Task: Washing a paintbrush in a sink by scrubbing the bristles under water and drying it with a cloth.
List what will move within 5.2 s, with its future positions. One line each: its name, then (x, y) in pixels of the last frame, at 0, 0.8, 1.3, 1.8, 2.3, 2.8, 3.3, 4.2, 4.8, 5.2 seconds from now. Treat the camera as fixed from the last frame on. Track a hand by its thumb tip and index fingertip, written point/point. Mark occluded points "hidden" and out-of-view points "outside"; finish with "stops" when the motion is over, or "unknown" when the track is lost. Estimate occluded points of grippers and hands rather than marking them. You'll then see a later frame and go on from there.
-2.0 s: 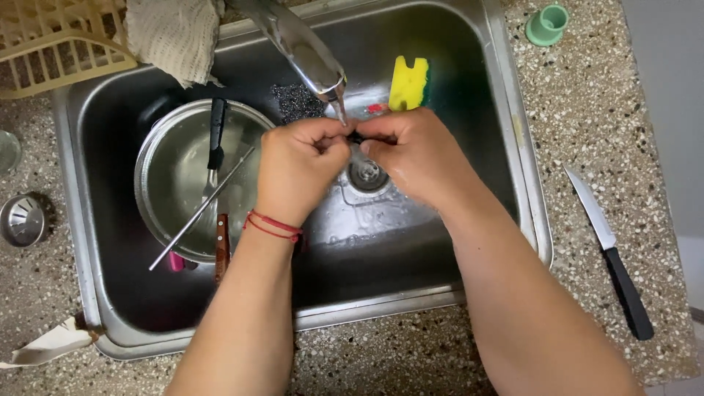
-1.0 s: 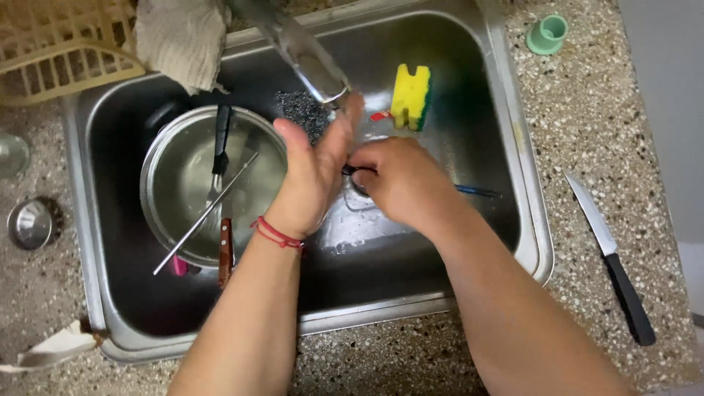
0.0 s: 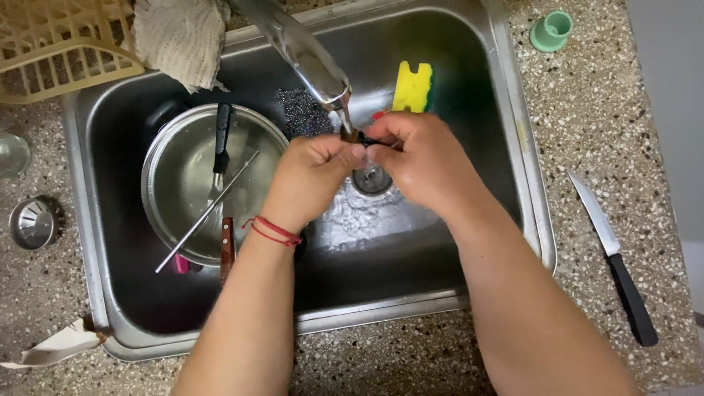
blue-handled paintbrush: (363, 140) (362, 144) (363, 138) (363, 131) (358, 138) (363, 150) (367, 151) (341, 234) outside outside
left hand: (359, 150)/(363, 160) (337, 121)/(369, 111) (376, 158)/(383, 166) (359, 135)/(363, 169) (351, 124)/(347, 153) (350, 135)/(339, 161) (243, 112)/(207, 37) (356, 253)/(354, 202) unknown
right hand: (372, 153)/(368, 144) (372, 143)/(359, 161) (374, 137)/(362, 156) (365, 135)/(365, 170) (358, 143)/(362, 175) (366, 152)/(371, 177) (382, 148)/(372, 170) (357, 248)/(329, 251) outside outside

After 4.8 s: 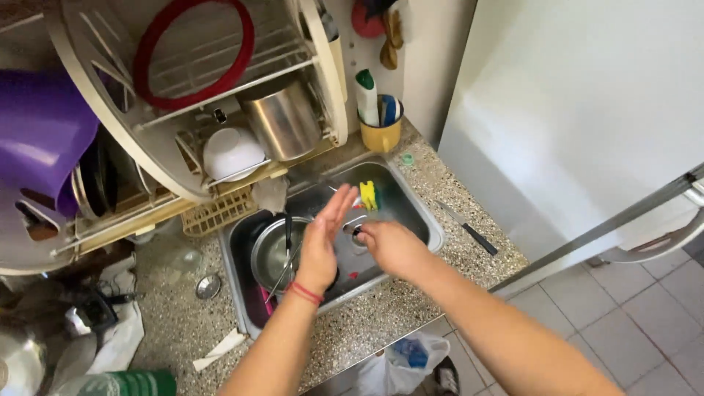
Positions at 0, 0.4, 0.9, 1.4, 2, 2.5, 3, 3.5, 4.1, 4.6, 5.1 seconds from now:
blue-handled paintbrush: (359, 232) (357, 221) (376, 195) (381, 177) (389, 178) (445, 209) (438, 210) (423, 246) (356, 255) (380, 253) (360, 215)
left hand: (317, 215)/(344, 187) (316, 196)/(352, 164) (339, 170)/(365, 141) (387, 185)/(387, 176) (390, 177)/(399, 166) (396, 174)/(398, 165) (389, 177)/(389, 171) (274, 220)/(284, 219) (306, 234)/(303, 243) (358, 226)/(355, 237) (314, 203)/(314, 216)
right hand: (359, 238)/(362, 246) (364, 221)/(369, 229) (387, 198)/(390, 207) (397, 176)/(393, 190) (403, 180)/(403, 198) (402, 185)/(405, 201) (393, 187)/(396, 199) (395, 232)/(389, 237) (335, 206)/(333, 212) (356, 224)/(363, 213) (358, 216)/(360, 222)

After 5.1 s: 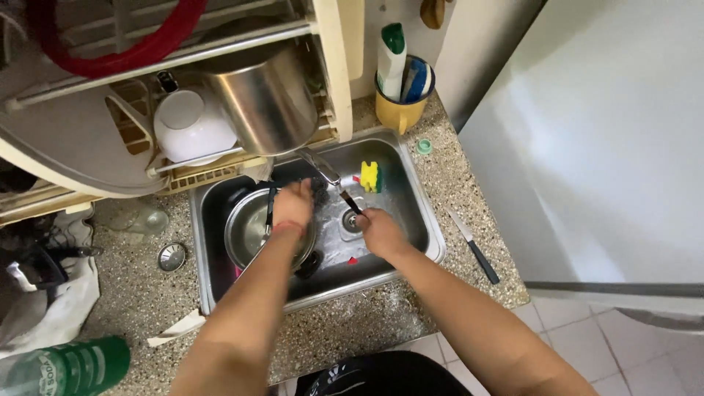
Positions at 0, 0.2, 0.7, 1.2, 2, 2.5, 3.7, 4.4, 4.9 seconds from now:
blue-handled paintbrush: (359, 212) (353, 235) (339, 246) (351, 241) (345, 268) (349, 244) (358, 266) (359, 261) (357, 213)
left hand: (308, 182)/(307, 194) (312, 209)/(335, 197) (283, 208)/(343, 188) (245, 210)/(318, 173) (275, 222)/(351, 186) (347, 238)/(368, 234) (347, 257)/(347, 244) (351, 241)/(351, 230) (295, 184)/(283, 198)
right hand: (356, 215)/(357, 218) (357, 240)/(358, 247) (347, 252)/(339, 258) (356, 249)/(352, 257) (357, 276)/(353, 281) (362, 260)/(354, 249) (366, 281)/(354, 262) (364, 270)/(351, 277) (365, 222)/(359, 214)

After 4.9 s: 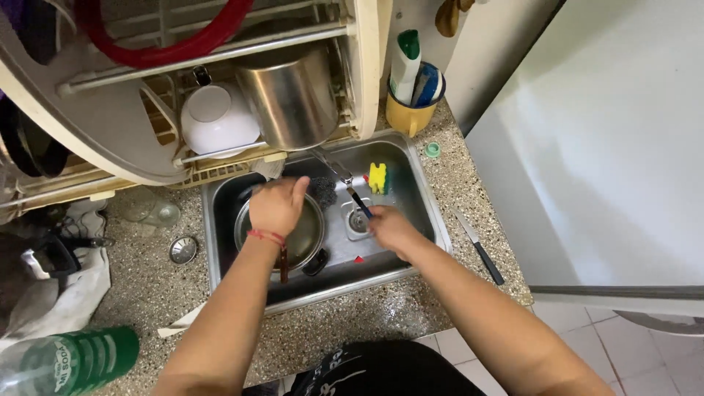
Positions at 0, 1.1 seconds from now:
blue-handled paintbrush: (366, 211) (405, 260)
left hand: (308, 180)/(294, 194) (390, 234)/(396, 233)
right hand: (374, 220)/(367, 213) (417, 272)/(401, 262)

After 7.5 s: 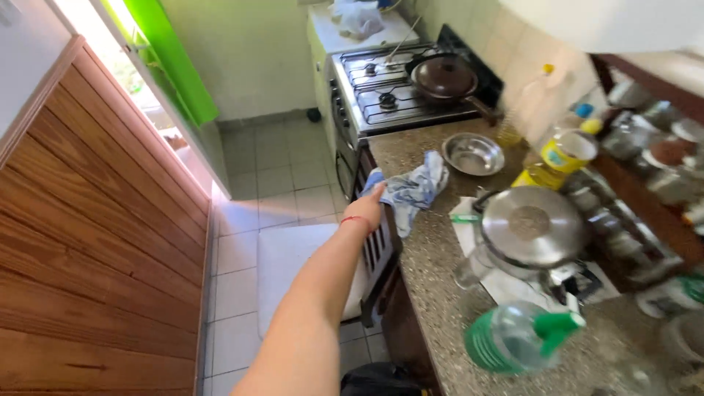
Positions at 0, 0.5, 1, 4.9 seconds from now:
blue and white cloth: (409, 191) (396, 162) (188, 380) outside
left hand: (374, 207)/(383, 185) (365, 163)/(364, 156) (92, 308)/(77, 288) outside

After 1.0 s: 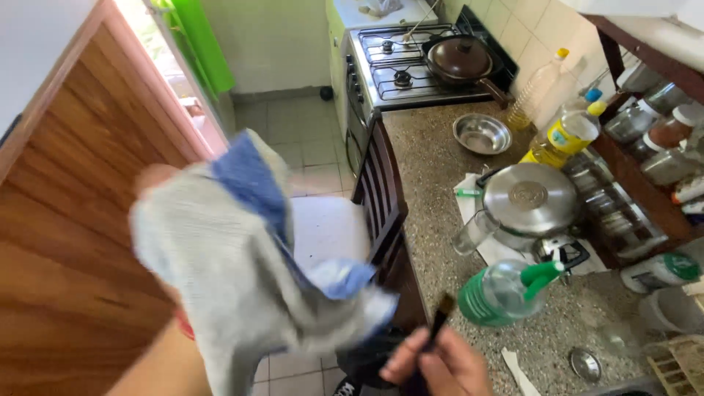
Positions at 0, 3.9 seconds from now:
blue and white cloth: (248, 264) outside
left hand: (182, 196)/(173, 179) outside
right hand: (424, 357)/(411, 350) outside

